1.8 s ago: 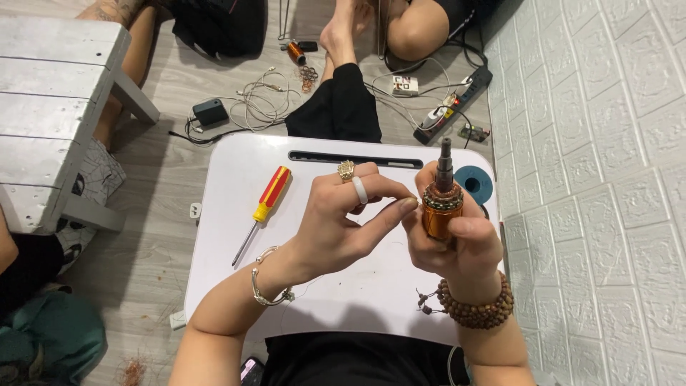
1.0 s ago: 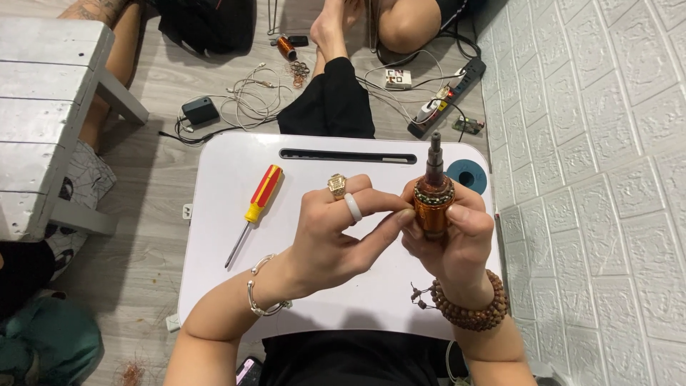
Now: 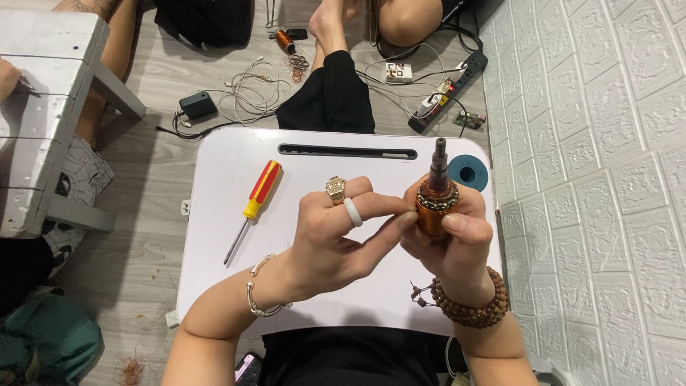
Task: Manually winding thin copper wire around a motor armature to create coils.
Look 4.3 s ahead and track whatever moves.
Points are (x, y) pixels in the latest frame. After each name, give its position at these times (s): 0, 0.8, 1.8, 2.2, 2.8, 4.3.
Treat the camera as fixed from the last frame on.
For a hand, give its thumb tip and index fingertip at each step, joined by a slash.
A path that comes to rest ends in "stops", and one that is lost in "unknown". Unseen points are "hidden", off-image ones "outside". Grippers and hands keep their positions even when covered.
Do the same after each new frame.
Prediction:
copper-wound motor armature: (436, 199) (428, 189) (433, 196) (421, 189) (430, 196) (422, 197)
thin copper wire strand: (415, 212) (413, 201) (414, 207) (401, 200) (412, 208) (384, 207)
left hand: (406, 211)/(413, 213) (405, 202)/(407, 204) (406, 207)/(412, 207) (397, 200)/(399, 202) (406, 209)/(408, 212) (400, 202)/(399, 203)
right hand: (441, 220)/(406, 208) (441, 208)/(404, 181) (440, 211)/(416, 176) (426, 214)/(403, 170) (445, 217)/(399, 196) (424, 214)/(398, 186)

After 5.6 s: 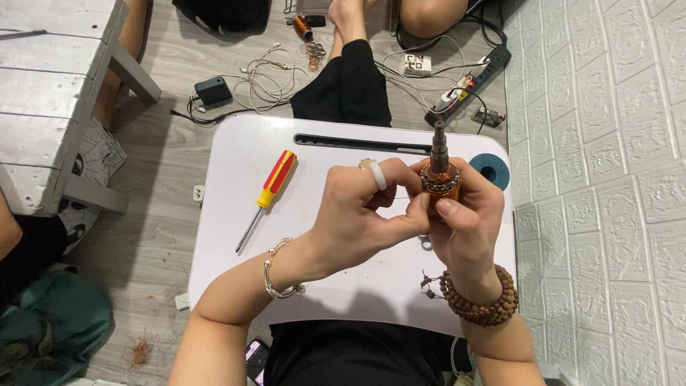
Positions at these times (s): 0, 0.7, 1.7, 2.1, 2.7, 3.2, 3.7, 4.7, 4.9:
copper-wound motor armature: (441, 181) (443, 192) (450, 215) (439, 211) (432, 212) (431, 209) (432, 207) (450, 193) (452, 192)
thin copper wire strand: (409, 197) (409, 208) (414, 223) (396, 213) (404, 209) (405, 207) (407, 205) (415, 209) (425, 203)
left hand: (425, 192)/(417, 196) (426, 202)/(419, 208) (427, 226)/(427, 225) (408, 240)/(435, 161) (413, 235)/(437, 188) (412, 230)/(437, 187) (415, 229)/(436, 186) (415, 218)/(417, 207) (420, 212)/(423, 210)
right hand: (442, 203)/(420, 170) (448, 211)/(414, 181) (431, 233)/(419, 201) (419, 233)/(420, 197) (402, 233)/(422, 185) (405, 227)/(424, 182) (404, 224)/(425, 179) (431, 216)/(424, 187) (438, 215)/(422, 183)

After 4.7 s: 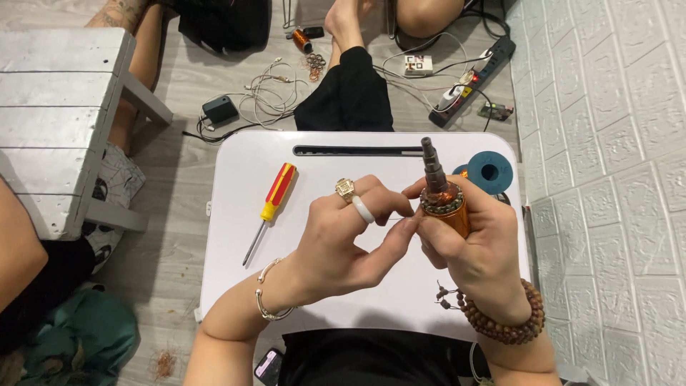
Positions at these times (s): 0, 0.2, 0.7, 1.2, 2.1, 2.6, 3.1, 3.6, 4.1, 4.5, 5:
copper-wound motor armature: (442, 198) (443, 197) (440, 202) (434, 194) (419, 173) (428, 173) (429, 180) (442, 188) (417, 172) (420, 177) (430, 188)
thin copper wire strand: (403, 218) (413, 212) (407, 213) (409, 199) (393, 184) (395, 191) (396, 197) (413, 203) (395, 193) (395, 192) (398, 201)
left hand: (405, 227)/(405, 216) (408, 220)/(410, 219) (406, 225)/(407, 222) (404, 201)/(409, 204) (396, 184)/(400, 187) (398, 187)/(405, 193) (409, 194)/(408, 198) (416, 216)/(415, 214) (405, 190)/(399, 203) (402, 189)/(398, 204) (401, 197)/(401, 209)
right hand: (424, 222)/(414, 194) (431, 222)/(412, 190) (459, 214)/(408, 193) (440, 216)/(431, 174) (408, 207)/(400, 150) (434, 199)/(415, 158) (438, 198)/(408, 169) (460, 199)/(420, 176) (420, 193)/(404, 161) (435, 194)/(399, 166) (455, 199)/(412, 163)

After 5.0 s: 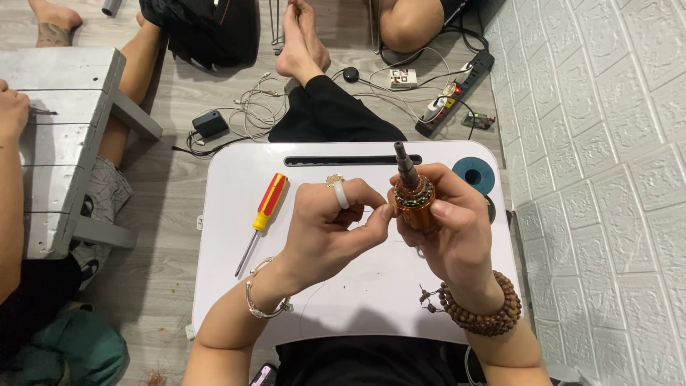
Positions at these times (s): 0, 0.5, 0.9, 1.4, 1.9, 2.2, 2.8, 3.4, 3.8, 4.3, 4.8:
copper-wound motor armature: (414, 195) (414, 199) (417, 202) (415, 199) (414, 194) (407, 184) (417, 198) (414, 198) (413, 200) (412, 201) (417, 209)
left hand: (386, 204)/(386, 215) (386, 211)/(385, 220) (390, 215)/(388, 226) (392, 214)/(391, 223) (391, 209)/(389, 218) (385, 198)/(386, 205) (398, 207)/(390, 221) (393, 210)/(387, 222) (391, 210)/(387, 220) (390, 212)/(389, 219) (391, 218)/(396, 223)
right hand: (437, 205)/(396, 172) (432, 220)/(396, 179) (428, 222)/(397, 186) (426, 214)/(397, 180) (411, 222)/(396, 173) (408, 205)/(399, 171) (431, 209)/(405, 176) (431, 213)/(409, 181) (429, 214)/(412, 180) (427, 223)/(412, 183) (401, 224)/(413, 191)

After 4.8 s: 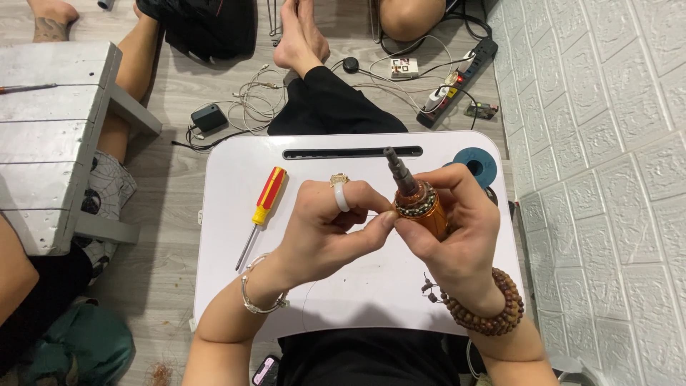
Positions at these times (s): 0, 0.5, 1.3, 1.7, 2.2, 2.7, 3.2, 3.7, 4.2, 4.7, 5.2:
copper-wound motor armature: (417, 203) (417, 220) (414, 225) (415, 228) (408, 230) (419, 221) (432, 216) (427, 206) (412, 204) (410, 191) (404, 186)
thin copper wire strand: (382, 214) (380, 230) (356, 229) (353, 230) (353, 232) (356, 241) (376, 229) (380, 229) (373, 223) (376, 210) (368, 205)
left hand: (391, 213)/(395, 218) (392, 253)/(402, 156) (397, 256)/(401, 182) (402, 258)/(395, 197) (400, 256)/(387, 200) (389, 240)/(404, 180) (387, 234)/(393, 180) (393, 239)/(392, 237) (389, 237)/(388, 235) (389, 217)/(385, 222) (377, 213)/(373, 217)
right hand: (401, 219)/(413, 184) (387, 245)/(418, 195) (391, 244)/(424, 199) (397, 245)/(424, 203) (401, 244)/(422, 204) (391, 248)/(423, 199) (413, 237)/(434, 195) (432, 227)/(409, 195) (420, 229)/(391, 193) (438, 190)/(402, 146) (406, 219)/(406, 170)

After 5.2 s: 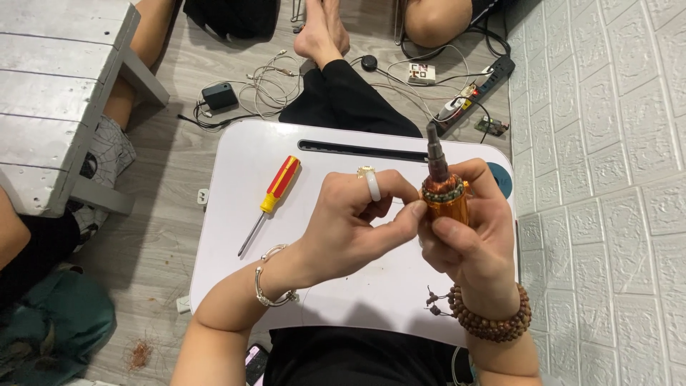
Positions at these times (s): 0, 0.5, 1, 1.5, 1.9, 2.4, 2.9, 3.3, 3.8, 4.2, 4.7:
thin copper wire strand: (407, 204) (409, 205) (409, 203) (416, 205) (423, 208) (420, 208) (420, 206) (418, 207) (420, 205) (419, 204) (425, 209)
left hand: (415, 212)/(412, 216) (417, 215)/(414, 219) (419, 213)/(411, 218) (415, 220)/(403, 222) (419, 221)/(408, 225) (418, 223)/(405, 226) (417, 221)/(405, 224) (415, 220)/(404, 225) (422, 206)/(413, 217) (420, 204)/(413, 215) (428, 207)/(417, 219)
right hand: (442, 222)/(445, 174) (444, 213)/(437, 166) (446, 206)/(420, 172) (457, 206)/(416, 179) (449, 227)/(456, 180) (456, 203)/(435, 180) (463, 192)/(424, 188) (466, 192)/(416, 191) (429, 223)/(427, 160) (435, 218)/(434, 167) (445, 214)/(420, 174)

